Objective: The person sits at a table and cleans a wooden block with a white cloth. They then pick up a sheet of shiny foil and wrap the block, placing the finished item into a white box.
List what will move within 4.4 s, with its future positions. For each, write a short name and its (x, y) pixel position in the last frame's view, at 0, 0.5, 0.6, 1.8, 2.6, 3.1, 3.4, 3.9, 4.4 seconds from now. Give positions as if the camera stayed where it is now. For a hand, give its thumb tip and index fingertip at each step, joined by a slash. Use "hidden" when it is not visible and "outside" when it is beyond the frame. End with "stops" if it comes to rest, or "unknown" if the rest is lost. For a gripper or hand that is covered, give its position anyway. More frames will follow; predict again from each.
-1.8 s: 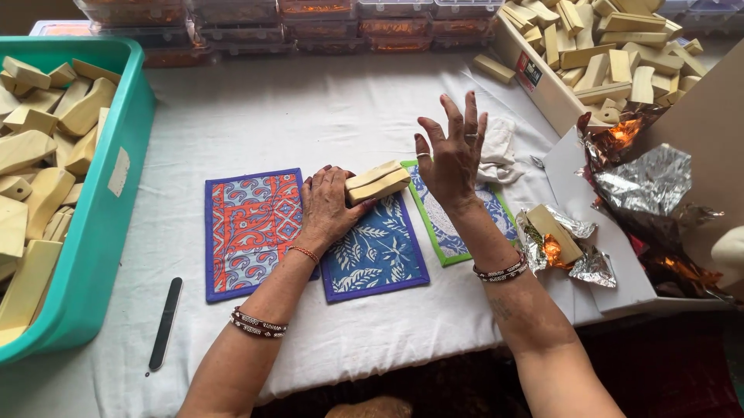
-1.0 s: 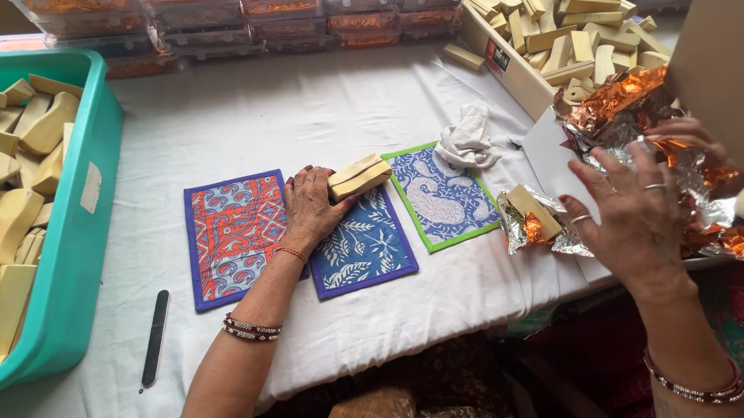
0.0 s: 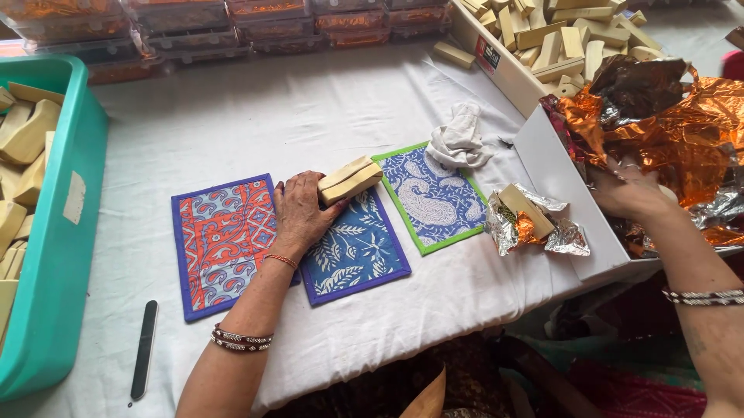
orange and silver foil sheet: (668, 128) (616, 81) (416, 15) stops
left hand: (347, 202)/(322, 177) (349, 202)/(324, 177) (352, 199)/(325, 171) (614, 198)/(597, 157) (589, 189)/(631, 116) (582, 186)/(591, 164) (598, 181)/(599, 132) (593, 153)/(603, 115) (581, 159)/(585, 125)
right hand: (582, 193)/(586, 164) (621, 177)/(634, 146) (610, 180)/(604, 159) (665, 157)/(673, 137) (615, 202)/(610, 171) (625, 160)/(631, 120) (617, 190)/(602, 154) (618, 186)/(591, 151) (605, 187)/(611, 129)

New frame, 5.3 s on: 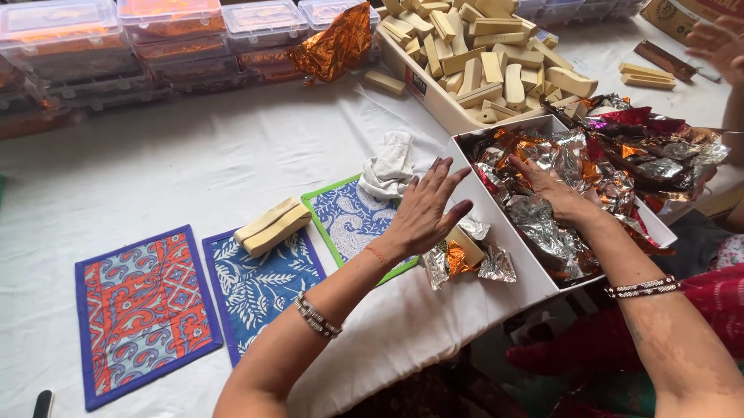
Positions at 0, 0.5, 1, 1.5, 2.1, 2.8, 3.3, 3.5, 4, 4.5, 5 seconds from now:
left hand: (469, 206)/(466, 169) (382, 256)/(373, 225) stops

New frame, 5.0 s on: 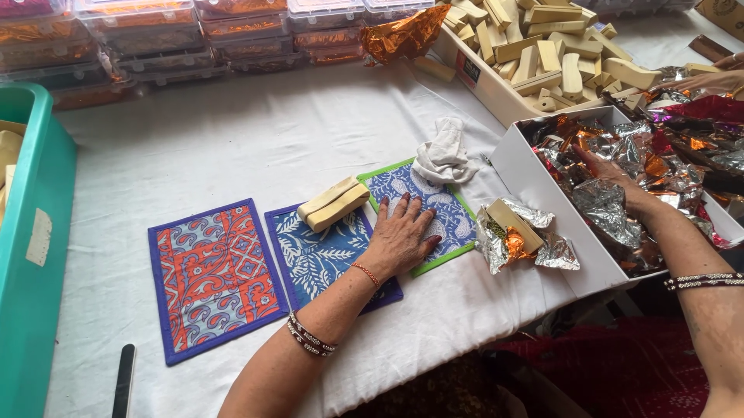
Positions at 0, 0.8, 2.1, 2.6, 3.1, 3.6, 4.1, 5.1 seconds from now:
orange and silver foil sheet: (403, 36) (403, 36) (415, 9) (406, 13) (255, 131) (248, 145) (275, 133) (257, 146)
left hand: (441, 238)/(433, 209) (440, 235)/(429, 208) (391, 63)/(370, 40) (378, 98)/(362, 59) (278, 216)/(257, 187) (286, 212)/(265, 181) (275, 209)/(254, 170) (250, 188)/(251, 178)
right hand: (572, 197)/(575, 144) (569, 193)/(572, 144) (561, 202)/(566, 152) (568, 197)/(576, 144) (593, 181)/(589, 147) (687, 167)/(697, 160) (357, 208)/(353, 189) (335, 211)/(334, 172)

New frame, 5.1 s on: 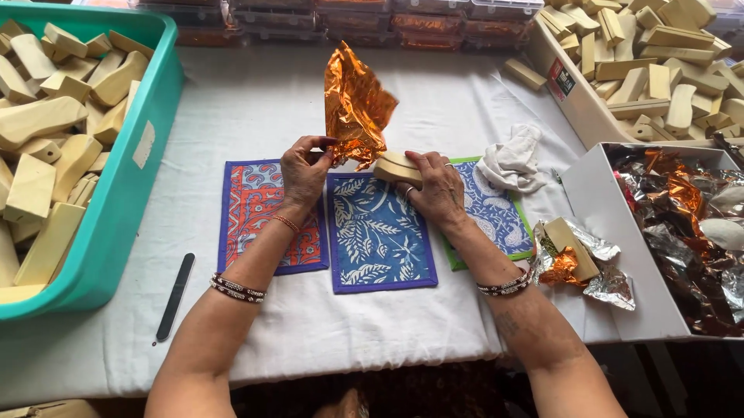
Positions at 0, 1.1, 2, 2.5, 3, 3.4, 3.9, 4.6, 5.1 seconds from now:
pair of pale wooden blocks: (401, 170) (445, 140) (427, 156) (394, 164) (415, 166) (419, 154) (392, 179) (400, 168) (410, 157)
orange and silver foil sheet: (355, 110) (387, 149) (392, 158) (408, 146) (397, 168) (396, 181) (401, 165) (394, 176) (392, 176)
left hand: (331, 149)/(335, 141) (362, 157)/(365, 150) (381, 203)/(379, 188) (420, 248)/(421, 225) (413, 227)/(424, 218) (408, 219)/(375, 162) (380, 185)/(377, 149) (360, 207)/(350, 158) (415, 250)/(415, 215)
right hand: (399, 189)/(408, 153) (433, 147)/(459, 133) (418, 174)/(440, 146) (395, 184)/(409, 149) (411, 184)/(426, 152) (408, 175)/(429, 142) (394, 201)/(396, 165) (397, 187)/(408, 154) (402, 175)/(418, 147)

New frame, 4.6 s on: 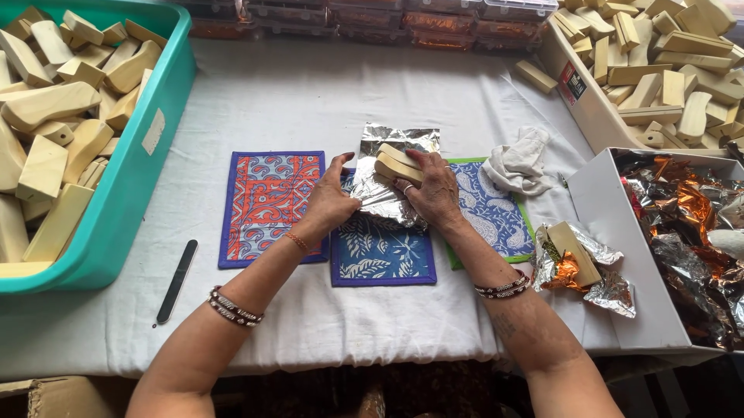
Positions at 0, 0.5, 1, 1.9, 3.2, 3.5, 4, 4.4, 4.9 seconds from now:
pair of pale wooden blocks: (400, 166) (409, 155) (423, 144) (392, 170) (380, 188) (380, 185) (382, 189) (387, 185) (384, 178)
orange and silver foil sheet: (393, 174) (391, 173) (386, 158) (391, 160) (391, 150) stops
left hand: (357, 204)/(350, 154) (410, 249)/(413, 213) (406, 200)/(412, 169) (387, 228)/(375, 202) (379, 208)/(374, 160) (370, 207)/(370, 163) (372, 227)/(371, 181) (370, 208)/(373, 194) (368, 184)/(368, 174)
right hand: (396, 185)/(408, 152) (401, 173)/(419, 146) (416, 157)/(439, 134) (392, 188)/(398, 154) (389, 181)/(380, 163) (387, 199)/(383, 170) stops

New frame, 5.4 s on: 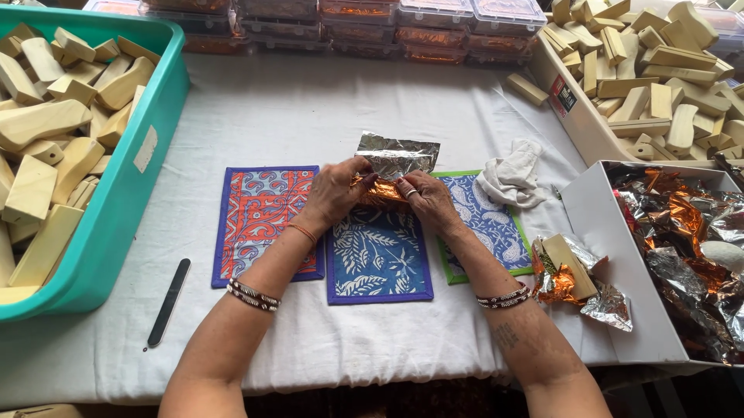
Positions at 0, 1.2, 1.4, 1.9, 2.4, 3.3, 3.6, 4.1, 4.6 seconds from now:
orange and silver foil sheet: (393, 168) (396, 167) (396, 170) (394, 175) (389, 184) (383, 189) (381, 188) (384, 187) (383, 198)
left hand: (376, 179)/(369, 171) (382, 203)/(383, 180) (377, 207)/(384, 175) (370, 203)/(379, 174) (369, 208)/(373, 181) (373, 194)/(364, 189) (373, 190)/(371, 178) (362, 204)/(375, 179) (367, 196)/(368, 185)
right hand: (401, 181)/(398, 185) (394, 197)/(398, 177) (394, 204)/(399, 176) (401, 193)/(404, 175) (412, 189)/(413, 183) (403, 192)/(400, 185) (408, 184)/(406, 180) (403, 192)/(405, 176) (404, 188)/(402, 186)

